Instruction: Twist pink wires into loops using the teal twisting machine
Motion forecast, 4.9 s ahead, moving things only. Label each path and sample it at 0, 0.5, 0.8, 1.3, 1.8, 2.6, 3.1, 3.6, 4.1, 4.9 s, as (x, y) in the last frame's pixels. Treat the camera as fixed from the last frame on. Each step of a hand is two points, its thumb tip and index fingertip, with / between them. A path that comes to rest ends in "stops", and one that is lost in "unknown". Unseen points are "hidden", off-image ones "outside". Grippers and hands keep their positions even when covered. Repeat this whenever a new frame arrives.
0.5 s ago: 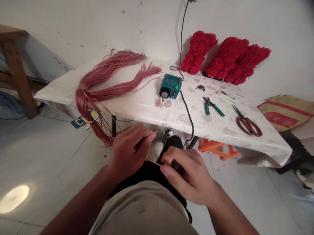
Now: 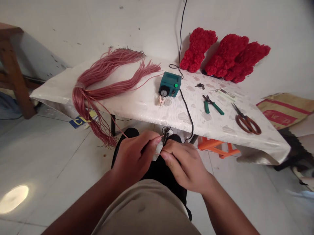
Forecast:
single pink wire: (160, 138) (157, 154) (158, 153) (160, 153) (160, 153) (158, 163) (157, 164) (161, 159) (164, 147) (169, 152)
left hand: (156, 140)/(160, 144) (155, 141)/(158, 147) (157, 141)/(159, 149) (157, 142)/(159, 150) (155, 143)/(157, 151) (157, 149)/(155, 158) (159, 150)/(158, 160) (155, 153)/(165, 155) (157, 147)/(155, 155) (165, 151)/(161, 161)
right hand: (165, 154)/(166, 163) (164, 154)/(164, 161) (164, 157)/(158, 160) (167, 155)/(173, 166) (168, 156)/(168, 163) (170, 149)/(170, 157) (173, 151)/(176, 160) (175, 152)/(174, 159) (176, 146)/(171, 144) (175, 151)/(176, 160)

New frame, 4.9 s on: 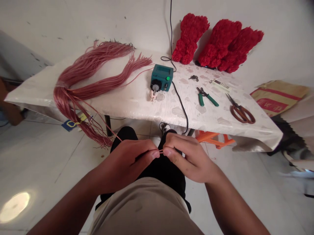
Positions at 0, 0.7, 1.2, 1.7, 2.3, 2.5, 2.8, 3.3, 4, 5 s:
single pink wire: (161, 151) (162, 154) (161, 157) (163, 161) (154, 129) (145, 97) (133, 86) (132, 88) stops
left hand: (156, 150)/(153, 161) (157, 153)/(151, 165) (155, 156)/(150, 168) (157, 158)/(149, 170) (150, 125)/(142, 135) (142, 93)/(136, 104) (146, 70)/(143, 78) (144, 79)/(141, 86) (145, 83)/(142, 89) (145, 81)/(141, 87)
right hand: (166, 150)/(168, 159) (166, 152)/(170, 161) (165, 156)/(172, 167) (167, 159)/(173, 169) (169, 121)/(171, 129) (177, 95)/(180, 103) (179, 69)/(178, 77) (176, 78)/(178, 87) (174, 78)/(178, 88) (174, 80)/(178, 89)

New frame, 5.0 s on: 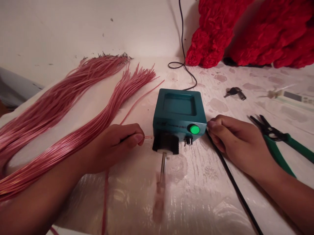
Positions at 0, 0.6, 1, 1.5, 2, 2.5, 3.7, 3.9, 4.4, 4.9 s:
single pink wire: (106, 183) (105, 186) (106, 187) (104, 187) (105, 190) outside hidden hidden hidden hidden
left hand: (141, 135)/(135, 147) (145, 137)/(139, 150) (146, 136)/(140, 150) (145, 138)/(137, 149) (147, 139)/(139, 152) (127, 199)/(124, 215) unknown
right hand: (208, 121)/(220, 140) (207, 121)/(220, 140) (206, 122)/(219, 141) (207, 122)/(220, 141) (206, 121)/(218, 140) (214, 128)/(245, 153) unknown

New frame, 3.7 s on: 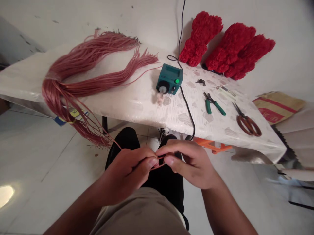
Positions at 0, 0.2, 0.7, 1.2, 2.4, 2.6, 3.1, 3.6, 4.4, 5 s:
single pink wire: (157, 167) (157, 171) (158, 176) (158, 182) (167, 163) (166, 170) (169, 168) (174, 169) (170, 176) (161, 157)
left hand: (153, 158)/(152, 173) (155, 160)/(154, 175) (154, 165)/(153, 179) (153, 167)/(149, 179) (160, 162)/(160, 174) (162, 160)/(163, 170) (163, 160)/(165, 171) (168, 169)/(166, 184) (166, 175)/(154, 190) (157, 156)/(153, 167)
right hand: (166, 159)/(156, 157) (165, 161)/(157, 160) (165, 164)/(167, 171) (167, 171)/(172, 178) (179, 162)/(174, 166) (173, 174)/(167, 164) (172, 170)/(170, 171) (179, 173)/(177, 178) (174, 179)/(180, 189) (166, 157)/(171, 162)

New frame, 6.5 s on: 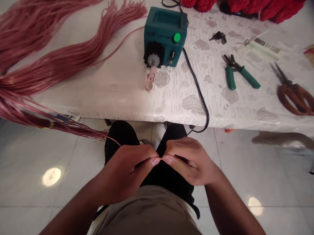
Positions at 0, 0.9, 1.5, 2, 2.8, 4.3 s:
single pink wire: (161, 159) (159, 151) (101, 74) (107, 74) (109, 66) (84, 123)
left hand: (153, 157)/(151, 170) (152, 149)/(149, 163) (121, 2)/(122, 27) (135, 48)/(131, 60) (139, 43)/(135, 55) (120, 75)/(121, 98)
right hand: (165, 157)/(176, 167) (163, 149)/(166, 160) (213, 3)/(208, 31) (191, 34)/(189, 47) (187, 42)/(185, 51) (200, 28)/(195, 41)

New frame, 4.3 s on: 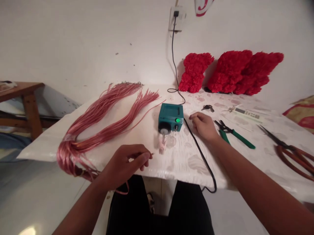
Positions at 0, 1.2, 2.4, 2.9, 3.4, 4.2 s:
single pink wire: (127, 186) (146, 233) hidden outside outside outside
left hand: (149, 153)/(147, 165) outside outside outside outside outside
right hand: (193, 116)/(192, 120) outside outside outside outside outside

